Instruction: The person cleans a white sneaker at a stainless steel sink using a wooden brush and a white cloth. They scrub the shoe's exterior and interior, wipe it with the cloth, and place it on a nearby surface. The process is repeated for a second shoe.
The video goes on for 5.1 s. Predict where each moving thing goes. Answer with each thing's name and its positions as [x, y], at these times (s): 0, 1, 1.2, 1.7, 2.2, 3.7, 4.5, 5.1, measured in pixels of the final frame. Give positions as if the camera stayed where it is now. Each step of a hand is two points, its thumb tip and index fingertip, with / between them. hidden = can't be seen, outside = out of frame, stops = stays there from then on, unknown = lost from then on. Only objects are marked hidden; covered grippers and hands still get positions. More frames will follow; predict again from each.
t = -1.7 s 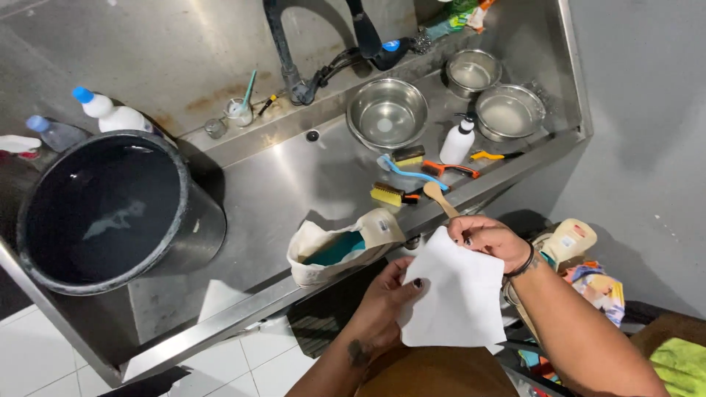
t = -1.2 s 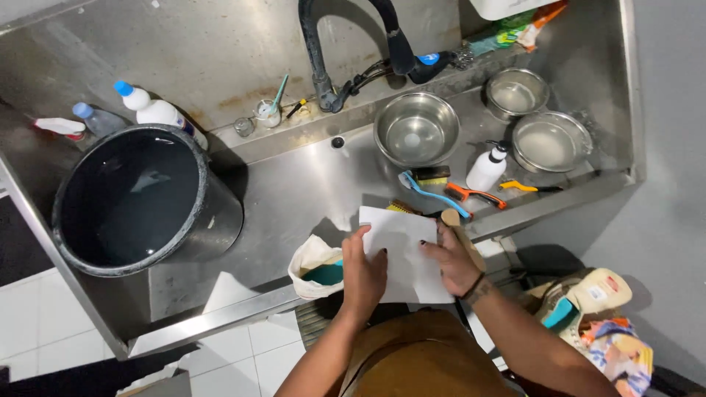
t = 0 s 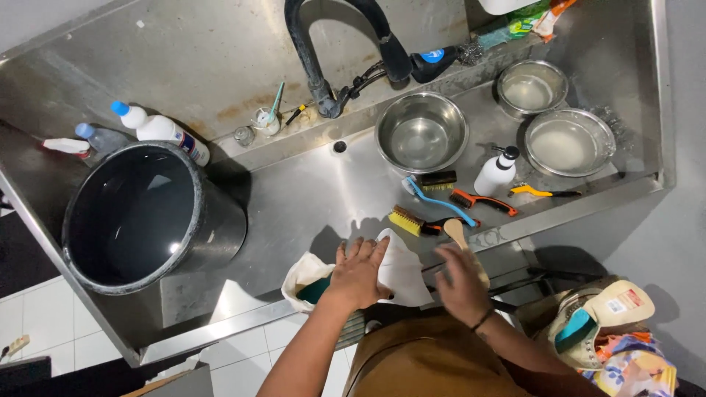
white canvas sneaker: [312, 287] [312, 287] [312, 287] [312, 287] [343, 278] [350, 276] stops
wooden brush: [464, 249] [399, 217] [422, 146] [421, 168] [400, 267] [454, 264] [410, 240] [396, 212]
white paper towel: [399, 270] [389, 271] [389, 273] [385, 271] [385, 273] [393, 270] stops
left hand: [389, 293]/[385, 239] [389, 297]/[398, 296] [388, 294]/[399, 294] [397, 282]/[403, 290] [397, 279]/[405, 293] [407, 277]/[409, 275] stops
right hand: [443, 271]/[439, 249] [431, 228]/[416, 212] [433, 164]/[432, 151] [445, 186]/[432, 169] [435, 270]/[415, 257] [475, 286]/[465, 263] [444, 254]/[429, 237] [423, 219]/[408, 208]

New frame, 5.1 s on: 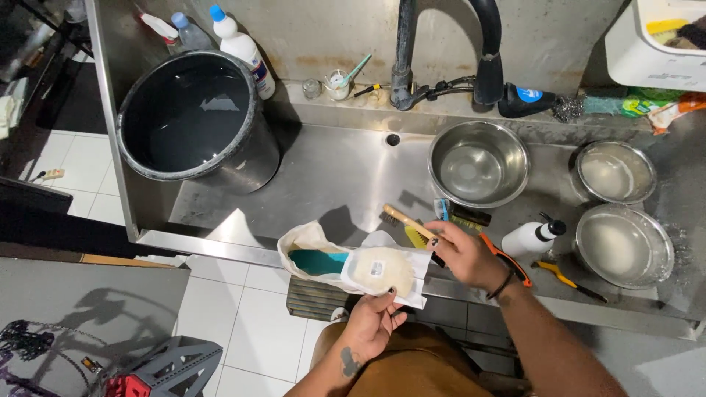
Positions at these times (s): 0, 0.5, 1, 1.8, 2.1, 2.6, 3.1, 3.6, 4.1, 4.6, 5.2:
wooden brush: [411, 225] [434, 259] [452, 241] [442, 271] [415, 296] [390, 285] [363, 272] [353, 246] [372, 243] [375, 261] [379, 231]
white paper towel: [385, 272] [383, 271] [382, 268] [374, 263] [372, 259] [365, 253] [340, 243] [328, 252] [336, 255] [337, 256] [332, 259]
left hand: [394, 289]/[396, 290] [390, 287]/[391, 284] [382, 282]/[380, 282] [378, 277]/[378, 273] [376, 274]/[378, 274] [366, 269]/[373, 281] [333, 270]/[334, 244] [312, 262]/[307, 237] [307, 263]/[306, 237] [306, 262]/[304, 232] [305, 266]/[314, 249]
right hand: [432, 244]/[425, 228] [437, 256]/[424, 257] [468, 271]/[462, 259] [451, 301]/[443, 286] [436, 326]/[433, 298] [394, 314]/[389, 286] [379, 306]/[373, 278] [368, 278]/[365, 250] [378, 277]/[378, 256] [381, 293]/[387, 274] [397, 256]/[393, 242]

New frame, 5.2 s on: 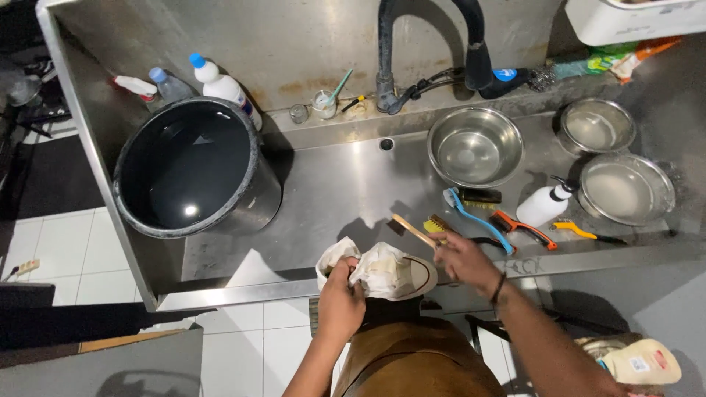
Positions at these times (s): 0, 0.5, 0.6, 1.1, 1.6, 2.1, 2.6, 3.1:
wooden brush: [415, 232] [408, 272] [406, 266] [402, 264] [462, 261] [496, 270] [493, 256] [500, 278]
left hand: [354, 284]/[358, 266] [354, 284]/[359, 265] [355, 284]/[357, 264] [354, 281]/[353, 261] [366, 278]/[351, 257] [347, 267]/[340, 254] [342, 271]/[336, 285] [342, 291]/[340, 303]
right hand: [438, 252]/[428, 239] [416, 302]/[417, 279] [415, 296]/[418, 277] [410, 302]/[413, 279] [472, 297]/[477, 279] [498, 299]/[509, 279] [462, 274]/[463, 257] [409, 274]/[392, 255]

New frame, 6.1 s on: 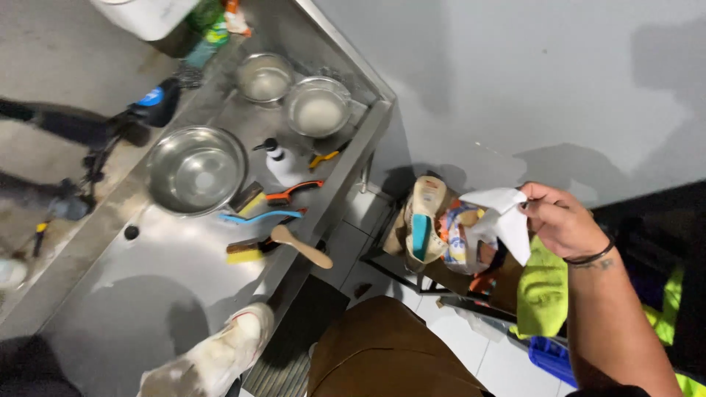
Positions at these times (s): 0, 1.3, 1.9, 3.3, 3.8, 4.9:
wooden brush: [301, 247] [301, 247] [301, 247] [301, 247] [301, 247] [182, 323]
white paper towel: [502, 221] [266, 388] [202, 380] outside [183, 392] [168, 391]
left hand: [208, 366]/[190, 355] outside outside outside outside outside/[126, 393]
right hand: [519, 211]/[517, 211] [300, 349]/[285, 338] [240, 323]/[225, 323] [208, 371]/[188, 366] [236, 331]/[220, 329] [220, 318]/[218, 312]

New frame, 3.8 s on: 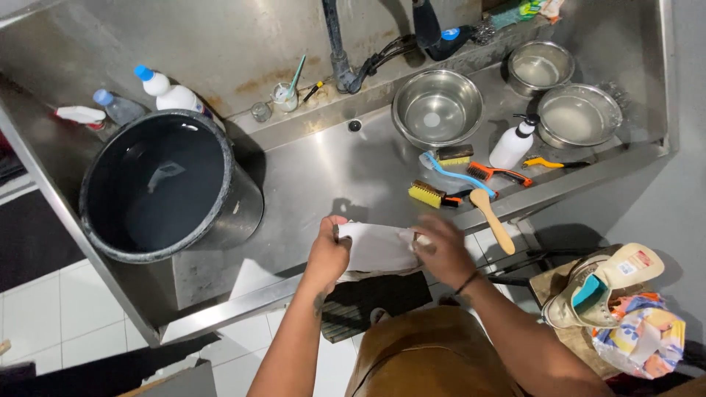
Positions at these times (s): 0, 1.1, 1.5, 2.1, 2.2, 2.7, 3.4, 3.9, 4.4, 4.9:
wooden brush: [492, 221] [400, 202] [440, 121] [396, 214] [388, 235] [419, 242] [410, 255] [412, 268] [390, 256] [370, 238]
left hand: [344, 239]/[345, 225] [349, 233]/[355, 217] [355, 234]/[358, 222] [347, 232]/[354, 221] [347, 234]/[354, 222] [348, 237]/[356, 226] [349, 234]/[355, 221] [351, 234]/[356, 223] [349, 234]/[355, 222] [336, 213]/[343, 234]
right hand: [424, 238]/[417, 227] [428, 219]/[426, 214] [450, 130]/[454, 131] [424, 240]/[424, 238] [417, 261]/[418, 257] [438, 273]/[440, 270] [427, 289]/[430, 285] [428, 302]/[430, 298] [401, 298]/[402, 294] [390, 275]/[392, 275]

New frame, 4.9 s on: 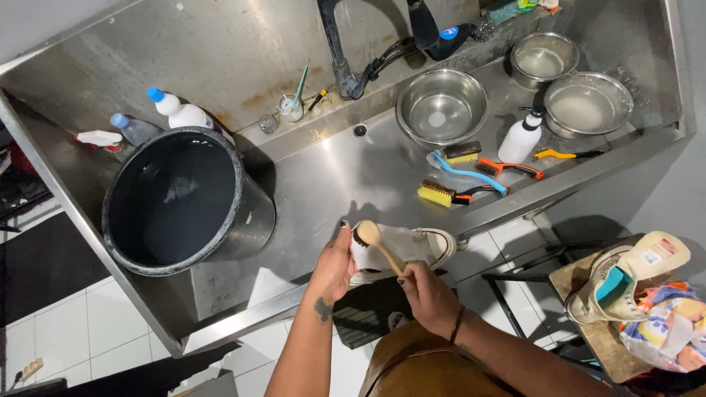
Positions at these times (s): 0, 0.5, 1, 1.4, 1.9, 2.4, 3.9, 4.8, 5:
wooden brush: [382, 247] [448, 120] [411, 162] [377, 204] [377, 219] [384, 238] [410, 249] [436, 227] [431, 226]
white paper towel: [388, 248] [388, 246] [386, 240] [392, 245] [395, 245] [396, 245] [377, 236] [389, 239] [393, 237]
left hand: [345, 224]/[355, 245] [355, 245]/[355, 237] [352, 253]/[358, 240] [362, 260]/[354, 240] [367, 253]/[349, 236] [362, 247]/[356, 238] [357, 250]/[351, 229] [360, 247]/[357, 227] [368, 247]/[368, 224]
right hand: [404, 284]/[407, 283] [457, 139]/[461, 133] [445, 150]/[427, 150] [404, 180]/[390, 189] [397, 190]/[381, 200] [404, 209]/[393, 221] [436, 230]/[420, 228] [470, 226]/[455, 220] [461, 223]/[449, 226]

